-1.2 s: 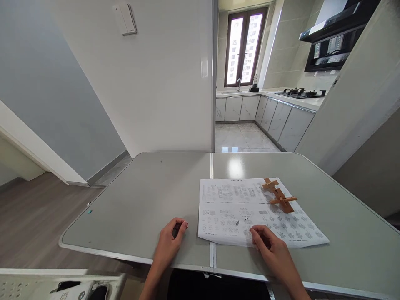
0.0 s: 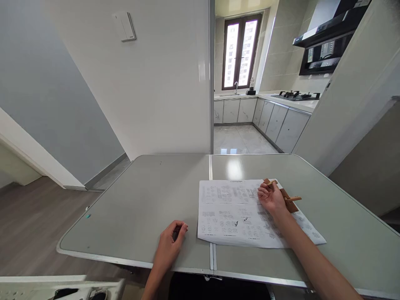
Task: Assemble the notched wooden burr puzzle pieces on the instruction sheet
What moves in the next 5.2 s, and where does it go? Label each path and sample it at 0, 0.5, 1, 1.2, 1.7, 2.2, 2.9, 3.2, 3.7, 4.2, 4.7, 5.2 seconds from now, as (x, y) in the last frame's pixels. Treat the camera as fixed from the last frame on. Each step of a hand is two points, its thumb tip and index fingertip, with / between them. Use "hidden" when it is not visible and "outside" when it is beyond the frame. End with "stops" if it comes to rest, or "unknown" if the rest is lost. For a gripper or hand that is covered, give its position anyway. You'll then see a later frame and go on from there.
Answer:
small light wooden burr puzzle: (269, 184) (257, 178) (214, 185) (209, 194) (206, 196) (207, 196) (208, 196) (208, 196) (207, 195) (207, 198) (209, 190) (209, 190)
left hand: (186, 225)/(187, 231) (187, 224)/(188, 230) (205, 194)/(205, 188) (208, 197)/(213, 190) (207, 203)/(212, 192) (209, 207)/(212, 194) (212, 207)/(211, 191) (213, 206)/(210, 192) (213, 205)/(210, 195) (217, 211)/(211, 199) (210, 202)/(202, 191) (213, 202)/(207, 188)
right hand: (272, 181)/(269, 184) (253, 180)/(252, 186) (213, 192)/(215, 202) (209, 203)/(214, 210) (209, 203)/(210, 210) (208, 203)/(208, 211) (210, 201)/(214, 203) (210, 201)/(213, 203) (211, 200)/(213, 200) (214, 196)/(213, 196) (219, 190)/(218, 190) (218, 191)/(217, 192)

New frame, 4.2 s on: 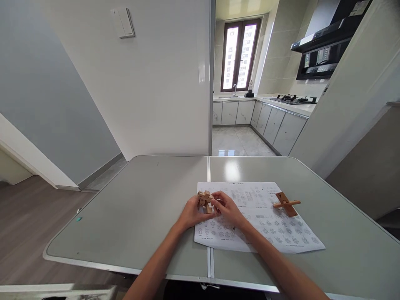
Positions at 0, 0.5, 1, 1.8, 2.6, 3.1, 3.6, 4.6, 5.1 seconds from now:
small light wooden burr puzzle: (206, 202) (207, 193) (207, 193) (208, 193) (202, 197) (201, 200) (201, 200) (203, 200) (205, 200)
left hand: (215, 215)/(209, 203) (209, 206)/(200, 194) (212, 206)/(205, 191) (204, 198)/(206, 199) (200, 196)/(200, 198) (192, 197)/(190, 204) (199, 202)/(195, 207) (202, 205)/(196, 211) (201, 199)/(195, 208)
right hand: (213, 200)/(212, 199) (218, 193)/(217, 194) (217, 195)/(216, 195) (216, 197)/(214, 203) (213, 203)/(214, 208) (214, 200)/(219, 203) (213, 203)/(218, 206) (210, 205)/(215, 206) (211, 206)/(215, 206)

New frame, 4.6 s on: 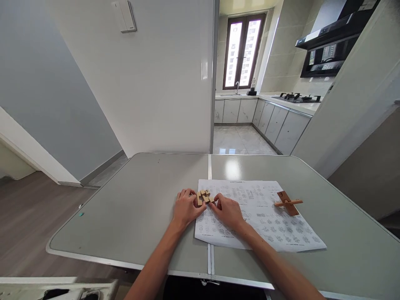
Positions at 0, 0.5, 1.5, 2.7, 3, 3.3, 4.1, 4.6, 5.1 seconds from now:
dark wooden slotted puzzle plank: (288, 203) (288, 203) (288, 203) (224, 190) (220, 198) (214, 202) (213, 204) (213, 204) (209, 198)
left hand: (203, 203)/(196, 208) (201, 196)/(195, 205) (199, 194)/(198, 201) (203, 198)/(202, 200) (207, 207)/(205, 196) (213, 213)/(209, 196) (217, 221)/(211, 193) (217, 221)/(212, 195) (214, 210)/(209, 192)
right hand: (211, 203)/(215, 204) (211, 204)/(215, 204) (239, 186)/(238, 193) (219, 196)/(220, 204) (218, 204)/(219, 211) (217, 207)/(215, 209) (218, 211)/(218, 213) (218, 211)/(218, 213) (215, 205)/(214, 203)

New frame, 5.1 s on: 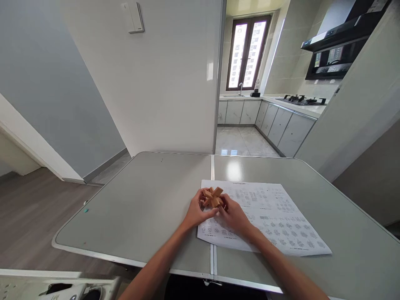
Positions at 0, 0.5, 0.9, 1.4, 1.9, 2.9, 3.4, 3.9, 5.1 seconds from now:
dark wooden slotted puzzle plank: (214, 197) (217, 209) (212, 203) (212, 199) (212, 200) (215, 202) (213, 204) (228, 198) (222, 207)
left hand: (219, 210)/(213, 192) (221, 218)/(219, 205) (212, 205)/(216, 200) (217, 208)/(215, 192) (217, 209)/(213, 193) (218, 214)/(212, 188) (218, 213)/(213, 187) (216, 209)/(208, 186) (216, 212)/(212, 186)
right hand: (219, 205)/(217, 203) (223, 198)/(227, 209) (219, 204)/(223, 214) (217, 203)/(221, 213) (217, 204)/(220, 215) (216, 207)/(214, 208) (222, 197)/(223, 206) (235, 191)/(231, 201) (224, 199)/(222, 196)

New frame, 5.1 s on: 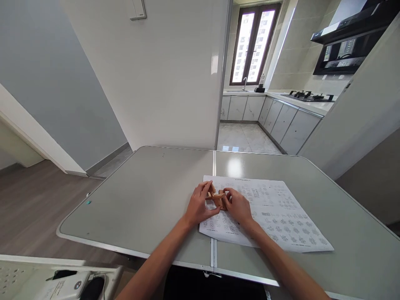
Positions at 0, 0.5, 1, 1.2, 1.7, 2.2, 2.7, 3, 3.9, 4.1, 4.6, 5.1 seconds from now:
dark wooden notched puzzle plank: (216, 197) (217, 195) (216, 198) (216, 198) (216, 198) (218, 198) (226, 196) (231, 196) (232, 196) (233, 195) (231, 191) (226, 196)
dark wooden notched puzzle plank: (212, 189) (211, 191) (211, 190) (211, 190) (211, 192) (212, 194) (217, 196) (222, 198) (222, 198) (222, 197) (218, 190) (219, 193)
left hand: (217, 207)/(214, 181) (217, 204)/(212, 180) (223, 205)/(213, 181) (221, 202)/(212, 180) (221, 203)/(214, 183) (221, 203)/(216, 184) (225, 213)/(219, 188) (220, 203)/(219, 202) (220, 204)/(217, 202) (218, 203)/(216, 201) (212, 194)/(213, 196) (217, 196)/(217, 190)
right hand: (225, 195)/(223, 191) (220, 196)/(216, 193) (222, 196)/(219, 195) (222, 197)/(219, 197) (222, 197)/(220, 199) (223, 198)/(221, 200) (230, 189)/(227, 193) (231, 188)/(229, 195) (231, 191)/(225, 194) (233, 190)/(225, 188) (227, 188)/(229, 195) (227, 193)/(228, 188)

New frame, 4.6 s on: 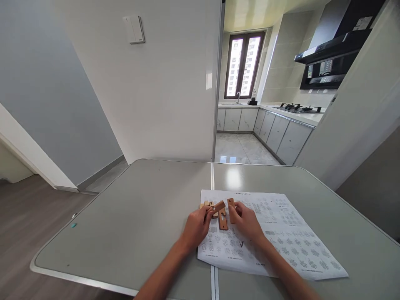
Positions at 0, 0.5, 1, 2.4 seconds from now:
dark wooden notched puzzle plank: (232, 208) (228, 213) (225, 209) (224, 213)
left hand: (212, 212)/(213, 215) (217, 215)/(218, 207) (223, 216)/(221, 208) (187, 204)/(179, 206)
right hand: (228, 205)/(230, 212) (228, 210)/(228, 204) (229, 210)/(224, 205) (231, 213)/(235, 221)

